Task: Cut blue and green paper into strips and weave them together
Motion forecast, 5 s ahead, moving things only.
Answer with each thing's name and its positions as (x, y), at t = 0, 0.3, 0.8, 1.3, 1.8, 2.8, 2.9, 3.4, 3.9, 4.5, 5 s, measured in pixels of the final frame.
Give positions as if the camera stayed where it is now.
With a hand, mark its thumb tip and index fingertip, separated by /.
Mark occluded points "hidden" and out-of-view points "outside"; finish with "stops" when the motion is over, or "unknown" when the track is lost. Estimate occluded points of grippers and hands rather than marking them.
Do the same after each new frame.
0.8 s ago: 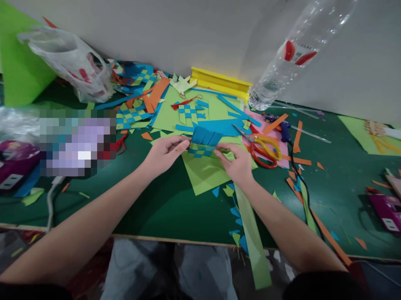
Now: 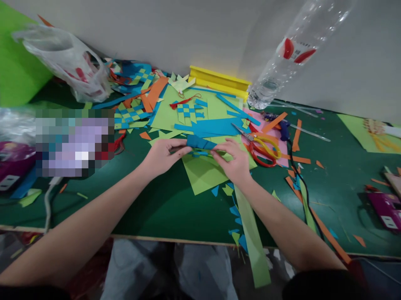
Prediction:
blue and green woven paper piece: (200, 148) (200, 148) (199, 148) (190, 162) (190, 163) (201, 168) (202, 169) (197, 173) (196, 173) (197, 171) (196, 168)
left hand: (192, 149)/(190, 150) (191, 148)/(191, 151) (195, 152)/(192, 149) (194, 156)/(183, 163) (196, 156)/(182, 163) (197, 164)/(200, 154) (198, 165)/(200, 154) (199, 161)/(199, 155) (199, 159)/(196, 158) (198, 157)/(198, 152) (197, 159)/(195, 158)
right hand: (212, 152)/(209, 151) (211, 152)/(210, 152) (211, 153)/(209, 150) (203, 162)/(199, 160) (203, 164)/(199, 163) (207, 154)/(210, 144) (207, 153)/(209, 151) (204, 159)/(208, 162) (205, 157)/(206, 161) (206, 155)/(205, 157) (202, 161)/(204, 159)

